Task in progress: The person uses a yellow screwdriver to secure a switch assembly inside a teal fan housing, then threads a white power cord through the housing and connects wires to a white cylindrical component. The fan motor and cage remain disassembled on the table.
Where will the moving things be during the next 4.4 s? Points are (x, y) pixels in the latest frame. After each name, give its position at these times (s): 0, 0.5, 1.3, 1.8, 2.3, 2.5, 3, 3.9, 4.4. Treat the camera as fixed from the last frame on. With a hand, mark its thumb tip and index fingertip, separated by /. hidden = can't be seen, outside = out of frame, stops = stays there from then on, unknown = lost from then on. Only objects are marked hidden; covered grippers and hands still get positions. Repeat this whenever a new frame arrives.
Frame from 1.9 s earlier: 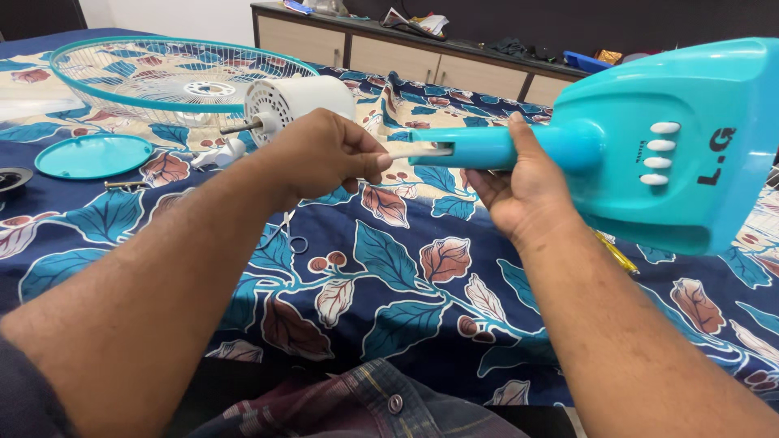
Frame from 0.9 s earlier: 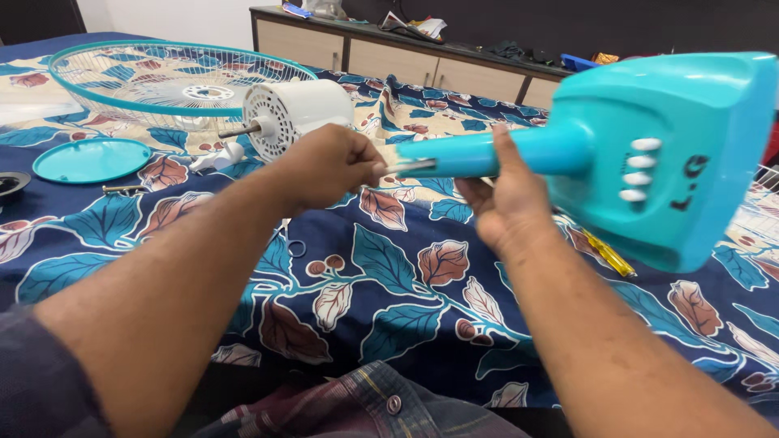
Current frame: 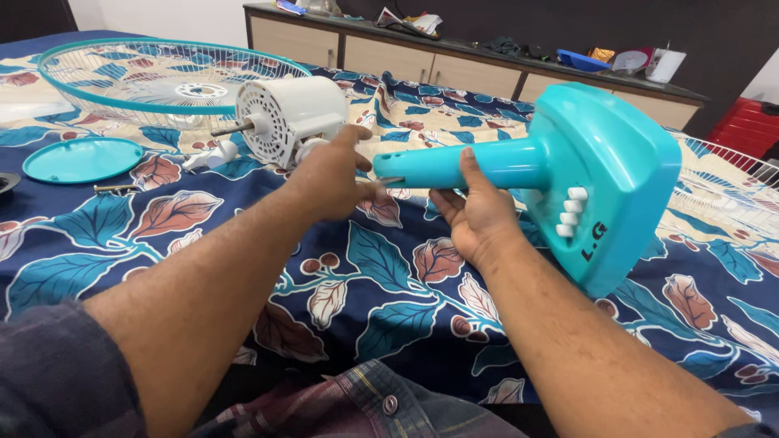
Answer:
teal fan base housing: (572, 180) (547, 174) (524, 168) stops
white fan motor: (292, 116) (292, 116) (292, 116) (292, 116) (297, 95) (312, 101) (386, 93) (423, 57) (434, 24)
left hand: (384, 200)/(364, 130) (388, 209)/(379, 166) (370, 199)/(364, 157) (303, 108)/(221, 118) (253, 121)/(205, 138) (256, 121)/(261, 128) (335, 123)/(347, 140) (374, 87)/(383, 99) (379, 50)/(393, 65)
right hand: (465, 152)/(458, 159) (432, 157)/(417, 171) (541, 107)/(527, 93) (517, 170)/(502, 168) (570, 36)/(566, 28) outside (397, 133)/(454, 72) (423, 94)/(481, 39) (431, 60)/(496, 5)

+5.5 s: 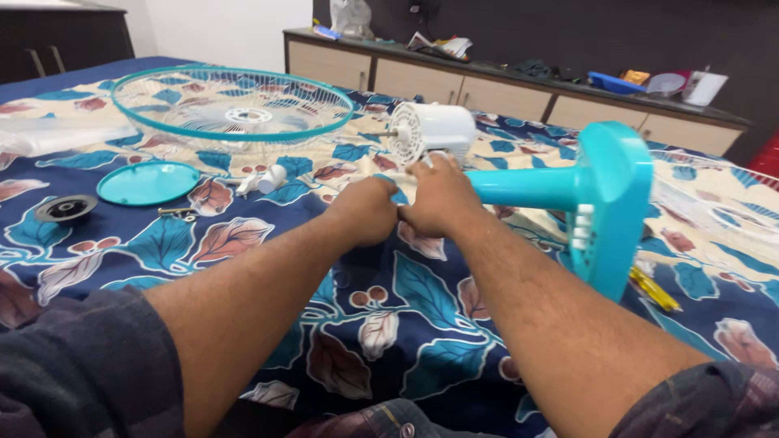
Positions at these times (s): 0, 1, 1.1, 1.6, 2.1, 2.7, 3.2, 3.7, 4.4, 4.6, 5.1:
teal fan base housing: (590, 201) (544, 198) (529, 194) (450, 188) (416, 228) (416, 228) (416, 228) (416, 228) (416, 228) (447, 223) (427, 226)
white fan motor: (432, 133) (432, 133) (432, 133) (432, 133) (432, 133) (432, 133) (427, 36) (413, 31) (409, 84) stops
white sleeved cord with wires: hidden hidden hidden hidden (533, 318) (533, 318) (533, 318) (533, 318) (533, 318) (533, 318) (441, 223)
left hand: (392, 208)/(396, 196) (502, 243)/(470, 199) (517, 250)/(471, 179) (413, 224)/(422, 157) (317, 137)/(341, 154) (300, 84)/(312, 104) (328, 21)/(344, 43) outside/(343, 20) (332, 106)/(335, 119) (324, 115)/(336, 138) (365, 245)/(353, 215)
right hand: (400, 214)/(414, 169) (592, 130)/(573, 144) (555, 145)/(517, 162) (430, 176)/(421, 187) (627, 112)/(575, 128) (481, 93)/(468, 108) outside/(466, 20) outside/(458, 3) (524, 82)/(506, 98) (575, 111)/(564, 120) (458, 216)/(473, 219)

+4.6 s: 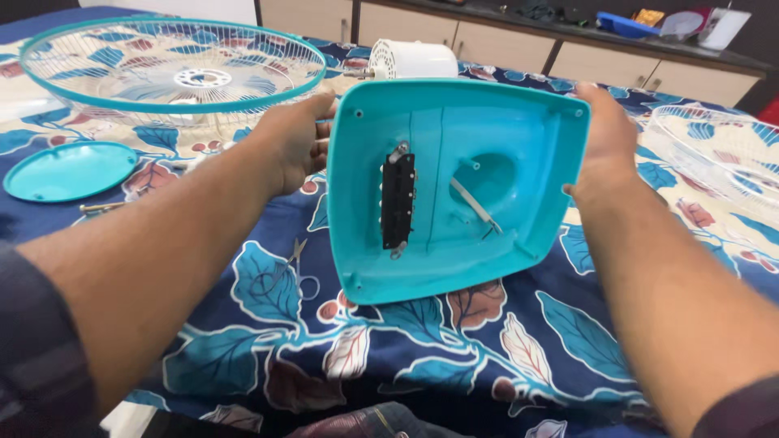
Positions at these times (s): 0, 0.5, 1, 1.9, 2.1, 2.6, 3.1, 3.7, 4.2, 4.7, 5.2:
teal fan base housing: (453, 189) (432, 193) (435, 175) (405, 143) (415, 136) stops
white sleeved cord with wires: (475, 204) (447, 203) (449, 192) (420, 169) (431, 166) (414, 173) (412, 168) (410, 173) (416, 160) (424, 158) (427, 152)
left hand: (328, 91)/(340, 116) (369, 221)/(358, 192) (378, 217)/(361, 194) (353, 158)/(312, 134) (366, 156)/(338, 143) (399, 213)/(387, 208) (389, 202)/(378, 208) (403, 206)/(382, 205) (408, 183)/(400, 197) (422, 172)/(418, 188) (432, 172)/(428, 190)
right hand: (587, 86)/(575, 96) (464, 194)/(479, 198) (460, 203)/(471, 208) (421, 187)/(411, 189) (428, 181)/(416, 182) (408, 191)/(404, 200) (407, 169)/(410, 184) (415, 157)/(416, 175) (414, 159)/(419, 180) (417, 137)/(426, 147) (427, 143)/(437, 159)

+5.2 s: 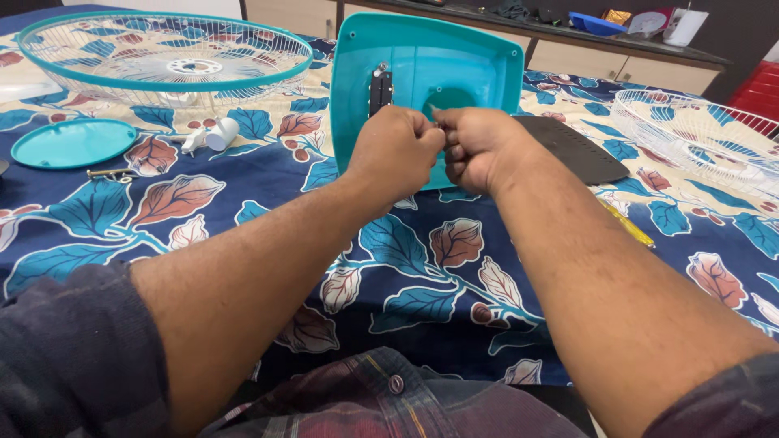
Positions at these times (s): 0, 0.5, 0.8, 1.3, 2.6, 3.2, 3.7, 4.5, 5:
white sleeved cord with wires: (433, 117) (434, 128) (431, 128) (421, 140) (431, 138) (409, 144) stops
left hand: (439, 137)/(434, 157) (437, 147)/(429, 169) (430, 150)/(421, 172) (410, 191)/(404, 187) (395, 165)/(396, 181) (386, 133)/(386, 167) (198, 120)/(204, 125) (88, 158)/(81, 156) (96, 162)/(79, 162)
right hand: (433, 108)/(444, 125) (432, 106)/(432, 119) (435, 100)/(427, 119) (419, 162)/(412, 173) (432, 165)/(431, 173) (481, 117)/(447, 159) (393, 162)/(410, 175) (148, 164)/(153, 154) (134, 172)/(160, 173)

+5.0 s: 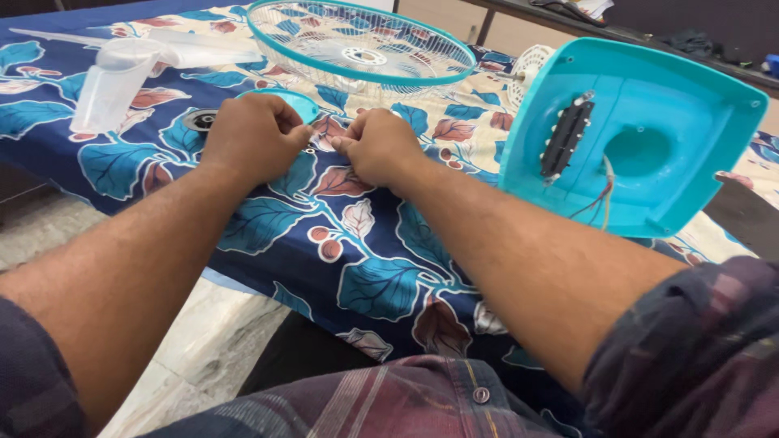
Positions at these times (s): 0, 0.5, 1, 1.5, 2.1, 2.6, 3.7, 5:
white cylindrical capacitor: (398, 125) (398, 125) (375, 112) (453, 130) (598, 163) (522, 216) (462, 248) (510, 247)
left hand: (307, 132)/(293, 129) (346, 131)/(328, 121) (373, 124)/(359, 114) (476, 31)/(447, 47) (589, 177)/(581, 155) (513, 237)/(535, 208) (538, 206)/(529, 198) (573, 184)/(577, 195)
right hand: (332, 146)/(349, 151) (524, 184)/(523, 168) (653, 171)/(646, 174) (675, 181)/(659, 179) (666, 150)/(623, 170) (601, 185)/(602, 200) (612, 216)/(620, 223) (657, 159)/(642, 171)

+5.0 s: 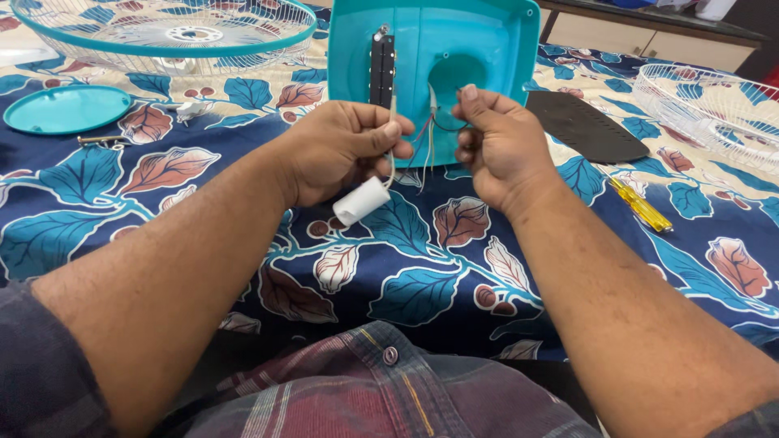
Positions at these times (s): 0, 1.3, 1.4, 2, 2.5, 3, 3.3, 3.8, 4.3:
white sleeved cord with wires: (433, 117) (423, 108) (422, 109) (424, 108) (424, 106) (423, 108) (424, 99) stops
white cylindrical capacitor: (362, 202) (350, 206) (345, 202) (349, 209) stops
left hand: (397, 126)/(407, 136) (398, 114)/(401, 131) (401, 113)/(400, 134) (408, 134)/(408, 141) (403, 127)/(401, 145) (406, 129)/(397, 156) (403, 124)/(402, 146) (407, 128)/(398, 152) (402, 127)/(404, 149)
right hand: (466, 88)/(461, 102) (418, 124)/(413, 130) (419, 125)/(415, 133) (418, 124)/(419, 117) (419, 109)/(424, 130) (431, 96)/(427, 137) (413, 127)/(410, 113) (420, 112)/(429, 150) (411, 127)/(414, 133)

